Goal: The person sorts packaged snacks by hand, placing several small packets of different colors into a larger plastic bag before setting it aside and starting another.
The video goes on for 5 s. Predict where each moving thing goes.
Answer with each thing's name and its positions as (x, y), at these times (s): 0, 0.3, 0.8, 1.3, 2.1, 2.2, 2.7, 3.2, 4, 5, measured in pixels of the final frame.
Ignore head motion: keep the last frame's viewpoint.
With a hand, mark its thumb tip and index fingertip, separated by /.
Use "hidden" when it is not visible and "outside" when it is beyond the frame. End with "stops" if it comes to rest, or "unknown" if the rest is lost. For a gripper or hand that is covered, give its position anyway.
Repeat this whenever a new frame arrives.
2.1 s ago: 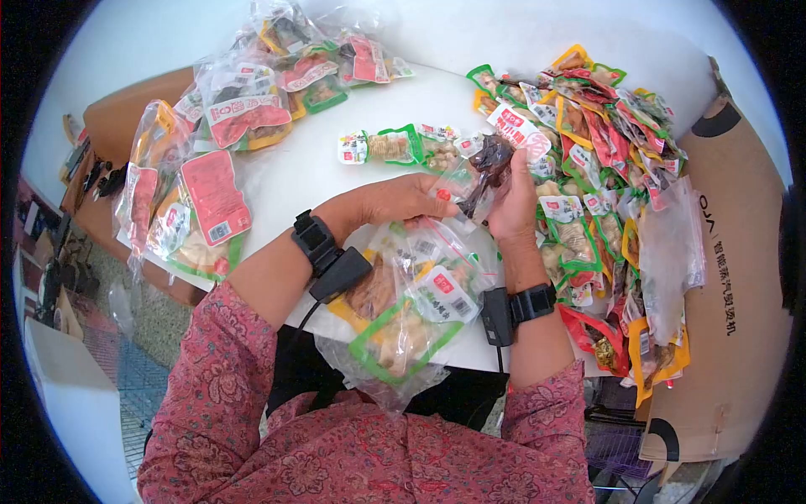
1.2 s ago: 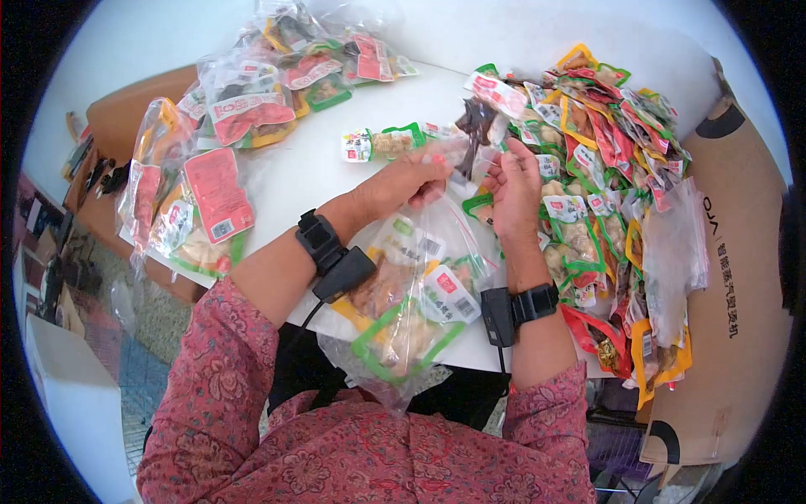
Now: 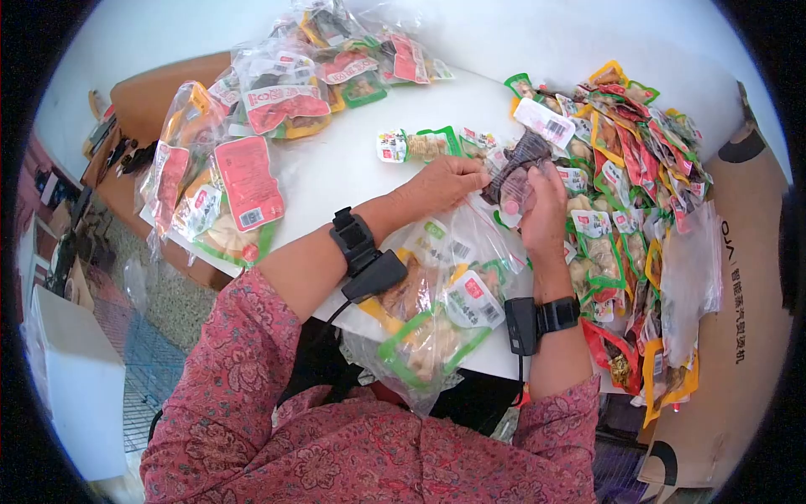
clear plastic bag with green and yellow snack packets: (435, 300) (433, 301) (434, 303) (433, 303) (433, 301) (433, 301) (433, 299) (435, 295) (440, 271) (436, 267)
clear packet of dark meat with white label: (521, 156) (522, 157) (508, 160) (505, 162) (505, 165) (505, 165) (506, 165) (513, 179) (557, 166) (459, 212)
left hand: (488, 179)/(485, 191) (486, 179)/(482, 192) (490, 174)/(485, 187) (485, 164)/(481, 182) (486, 165)/(486, 181) (486, 165)/(487, 180) (488, 165)/(490, 181) (489, 167)/(494, 173) (476, 165)/(477, 161) (464, 161)/(462, 164)
right hand: (538, 168)/(531, 155) (546, 165)/(532, 158) (531, 168)/(521, 162) (528, 167)/(515, 159) (535, 164)/(521, 152) (535, 164)/(522, 151) (535, 164)/(522, 153) (542, 162)/(531, 157) (588, 173)/(591, 167) (508, 187)/(496, 169)

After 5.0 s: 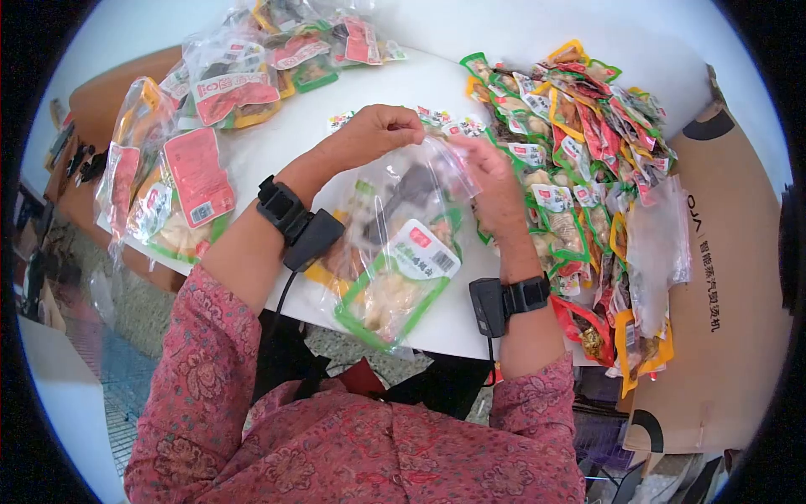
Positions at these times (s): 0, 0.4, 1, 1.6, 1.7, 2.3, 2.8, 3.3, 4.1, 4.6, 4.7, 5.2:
clear plastic bag with green and yellow snack packets: (393, 249) (391, 245) (394, 238) (395, 242) (396, 241) (398, 241) (398, 242) (398, 238) (390, 251) (391, 277) stops
clear packet of dark meat with white label: (413, 192) (379, 223) (386, 218) (384, 215) (384, 215) (385, 214) (388, 216) (392, 219) (391, 223) (392, 243) stops
red snack packet: hidden hidden hidden hidden hidden hidden hidden (618, 130) (491, 90) (454, 156) (445, 138) (446, 145)
left hand: (416, 139)/(415, 142) (415, 137)/(412, 141) (413, 139)/(410, 137) (414, 136)/(414, 137) (414, 138)/(409, 139) (414, 138)/(412, 140) (412, 140)/(409, 144) (413, 140)/(409, 139) (402, 100)/(420, 131) (445, 160)/(443, 169) (436, 138)/(435, 145) (436, 137)/(427, 155)
right hand: (463, 164)/(451, 146) (451, 167)/(444, 159) (456, 162)/(451, 156) (458, 160)/(451, 154) (458, 159)/(451, 154) (456, 164)/(450, 159) (478, 144)/(477, 139) (609, 157)/(613, 140) (524, 94)/(525, 85) (484, 128)/(475, 125) (473, 137)/(464, 133) (479, 148)/(472, 142)

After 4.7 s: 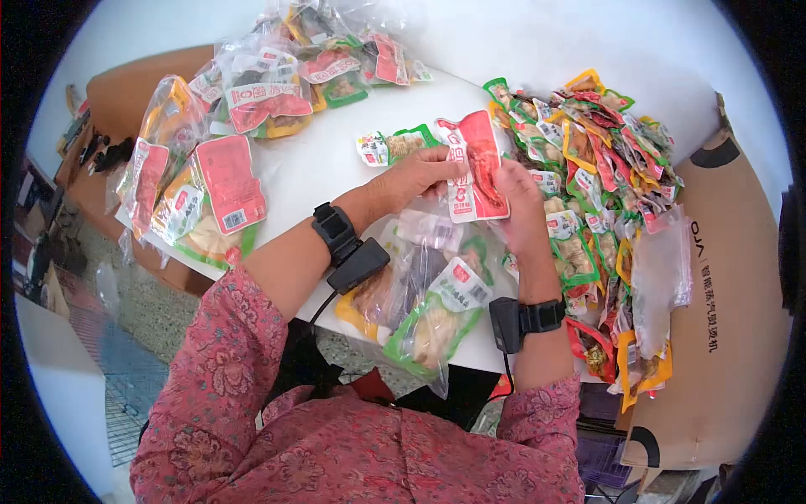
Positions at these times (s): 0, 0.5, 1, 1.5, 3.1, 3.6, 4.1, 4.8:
left hand: (466, 166)/(464, 172) (467, 165)/(458, 181) (444, 134)/(446, 158) (431, 127)/(436, 159) (454, 148)/(445, 157) (455, 150)/(447, 159) (455, 149)/(448, 161) (468, 165)/(454, 183)

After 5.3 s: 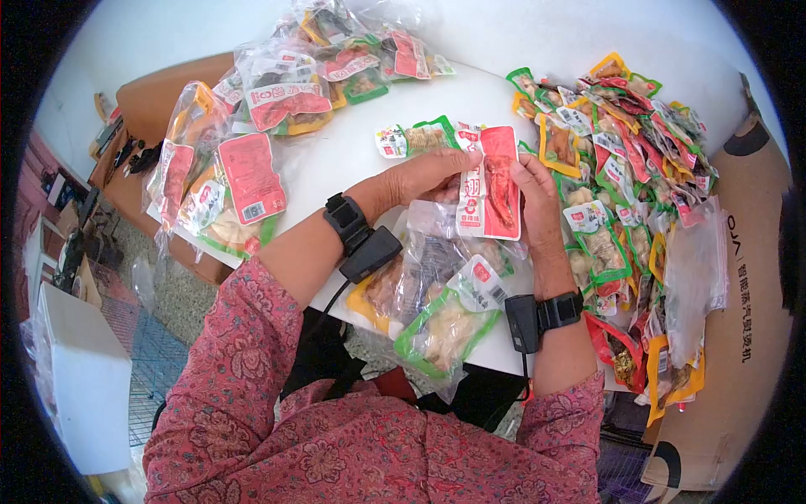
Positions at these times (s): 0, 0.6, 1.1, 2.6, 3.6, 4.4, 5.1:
clear plastic bag with green and yellow snack packets: (432, 290) (432, 289) (434, 287) (439, 284) (434, 276) (420, 263) (397, 104)
clear packet of dark meat with white label: (432, 256) (432, 257) (434, 256) (434, 260) (424, 274) hidden hidden
red snack packet: (489, 181) (486, 184) (513, 152) (525, 175) (465, 219) (419, 260) (396, 115)
left hand: (479, 149)/(470, 186) (475, 146)/(472, 183) (487, 170)/(488, 179) (487, 170)/(487, 161) (487, 173)/(482, 160) (472, 170)/(466, 157) (382, 35)/(389, 42)
right hand: (516, 164)/(508, 165) (510, 165)/(502, 163) (538, 156)/(537, 139) (547, 158)/(540, 145) (489, 213)/(473, 197) (464, 211)/(469, 175) (521, 159)/(531, 137)

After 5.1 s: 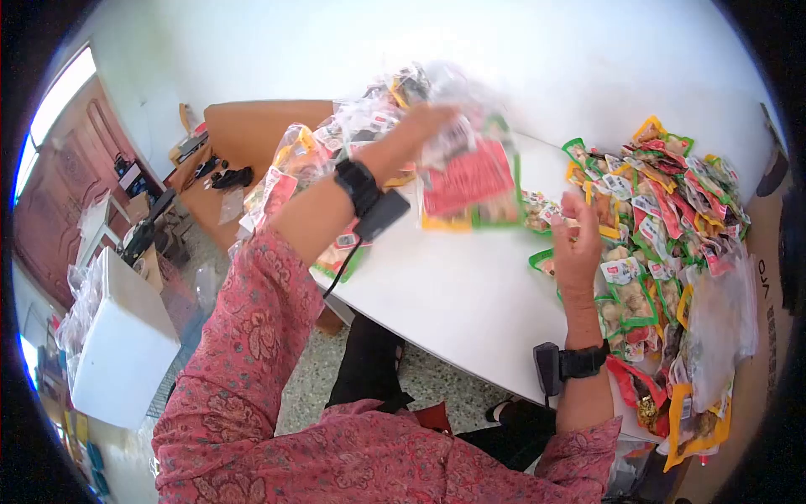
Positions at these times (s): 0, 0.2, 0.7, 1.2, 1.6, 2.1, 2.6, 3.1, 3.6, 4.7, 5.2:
clear plastic bag with green and yellow snack packets: (469, 170) (455, 121) (452, 136) (459, 137) stops
red snack packet: (467, 179) (463, 136) (470, 158) (477, 160) stops
clear zip plastic bag: (722, 321) (722, 321) (722, 321) (722, 321) (722, 321) (722, 321) (728, 340) (728, 331) (550, 277) (467, 301) (461, 308)
green snack packet with white label: (482, 200) (482, 200) (482, 200) (526, 222) (525, 229) stops
left hand: (458, 115)/(463, 120) (437, 85)/(443, 92) (423, 74)/(415, 58) (530, 235)/(530, 219) (589, 199)/(579, 192) (684, 272)/(698, 266) (710, 330)/(727, 322) (713, 322)/(722, 319) (483, 228)/(489, 227) (511, 250)/(524, 241) (500, 252)/(508, 242)
right hand: (558, 218)/(567, 200) (542, 231)/(544, 213) (529, 240)/(530, 237) (500, 262)/(504, 262) (498, 265)/(502, 265) (496, 261)/(498, 260) (487, 253)/(484, 231) (529, 256)/(523, 246) (573, 224)/(548, 219) (519, 249)/(530, 260) (518, 239)/(516, 256)

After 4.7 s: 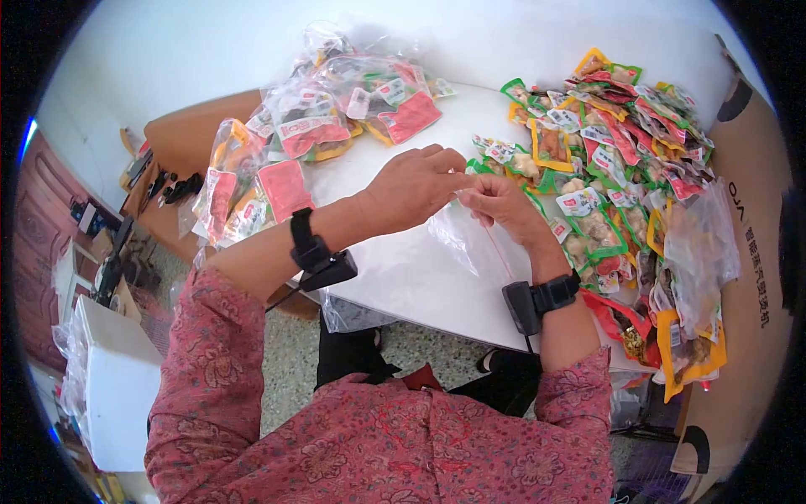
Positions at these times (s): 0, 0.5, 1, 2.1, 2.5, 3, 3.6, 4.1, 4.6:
clear zip plastic bag: (422, 258) (418, 266) (411, 285) (409, 292) (441, 272) (454, 279) (462, 288) stops
green snack packet with white label: (476, 168) (476, 168) (476, 168) (471, 187) (526, 158) (490, 179) (495, 183) stops
left hand: (453, 198)/(464, 187) (444, 202)/(450, 191) (426, 235)/(428, 232) (425, 216)/(424, 219) (484, 183)/(472, 190) (478, 162)/(484, 159) (481, 165)/(488, 169) stops
right hand: (462, 196)/(477, 205) (461, 186)/(462, 204) (461, 196)/(464, 203) (461, 208)/(449, 184) (540, 147)/(534, 143) (496, 163)/(491, 160) (503, 162)/(495, 160) (513, 159)/(505, 160) (508, 160)/(504, 158)

